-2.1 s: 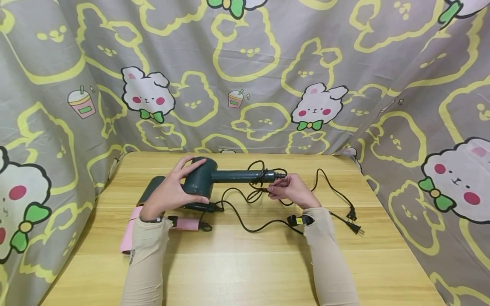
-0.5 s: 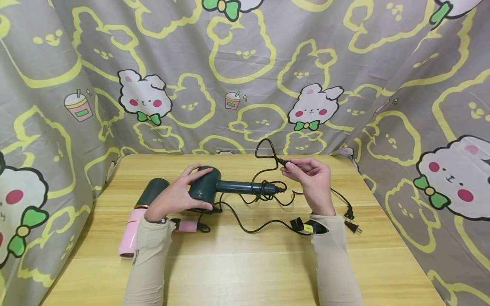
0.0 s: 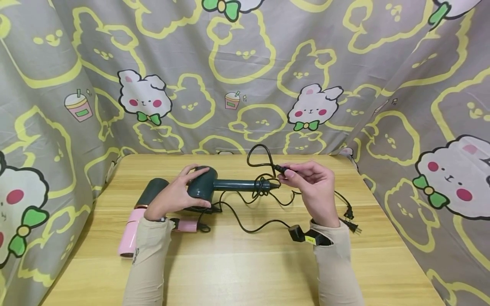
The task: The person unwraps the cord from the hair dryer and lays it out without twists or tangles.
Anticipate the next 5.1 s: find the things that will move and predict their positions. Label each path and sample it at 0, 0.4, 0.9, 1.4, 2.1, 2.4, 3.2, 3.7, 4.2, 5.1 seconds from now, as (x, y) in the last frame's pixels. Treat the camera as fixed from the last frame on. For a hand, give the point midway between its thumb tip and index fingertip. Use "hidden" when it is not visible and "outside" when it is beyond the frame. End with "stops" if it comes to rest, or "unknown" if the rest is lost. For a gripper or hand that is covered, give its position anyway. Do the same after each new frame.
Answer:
dark green hair dryer: (211, 184) (209, 181) (205, 175) (203, 174) (205, 178) (207, 181) (212, 187) (208, 184) (205, 180) (199, 176)
black power cord with plug: (268, 166) (256, 177) (249, 204) (251, 205) (255, 194) (263, 180) (274, 168) (273, 169) (260, 182) (262, 195)
left hand: (209, 187) (207, 184) (202, 178) (200, 178) (201, 182) (204, 185) (209, 189) (206, 187) (202, 184) (192, 179)
right hand: (289, 172) (284, 185) (265, 208) (261, 212) (267, 194) (275, 183) (290, 161) (295, 163) (285, 180) (278, 192)

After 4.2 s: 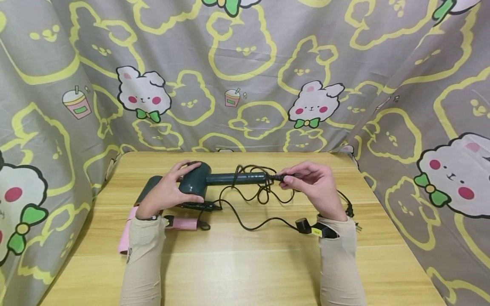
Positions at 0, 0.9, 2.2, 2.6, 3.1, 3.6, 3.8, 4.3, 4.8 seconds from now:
dark green hair dryer: (204, 178) (198, 174) (205, 184) (206, 183) (200, 176) (199, 170) (199, 167) (194, 164) (189, 164)
black power cord with plug: (260, 180) (262, 193) (275, 159) (268, 157) (253, 181) (239, 193) (242, 193) (254, 179) (259, 182)
left hand: (202, 182) (192, 177) (201, 187) (203, 187) (196, 178) (194, 174) (193, 173) (185, 172) (179, 171)
right hand: (286, 178) (279, 190) (292, 156) (283, 158) (271, 176) (257, 194) (255, 195) (268, 171) (277, 171)

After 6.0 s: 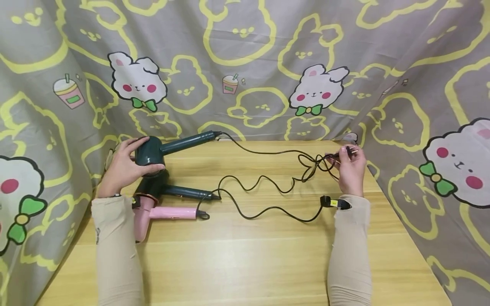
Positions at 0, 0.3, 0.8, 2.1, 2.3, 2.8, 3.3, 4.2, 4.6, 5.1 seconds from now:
black power cord with plug: (302, 157) (301, 167) (302, 165) (285, 169) (287, 170) (291, 171) (288, 170) (282, 167) (279, 171) (273, 168)
right hand: (346, 147) (364, 153) (379, 159) (350, 154) (338, 154) (314, 158) (297, 167) (290, 169) (287, 169) (293, 167)

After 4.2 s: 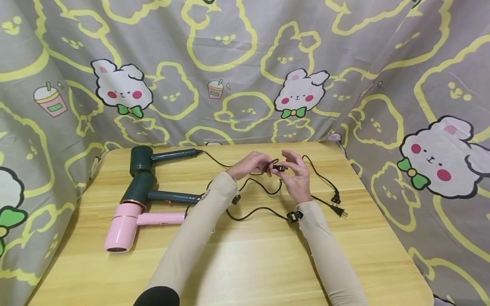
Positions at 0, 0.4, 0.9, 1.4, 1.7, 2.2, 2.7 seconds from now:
black power cord with plug: (268, 168) (265, 172) (259, 169) (258, 184) (263, 178) (278, 183) (273, 181)
left hand: (272, 164) (268, 170) (261, 147) (281, 160) (255, 163) (253, 172) (251, 158)
right hand: (276, 169) (273, 170) (278, 167) (290, 151) (316, 147) (363, 142) (343, 165)

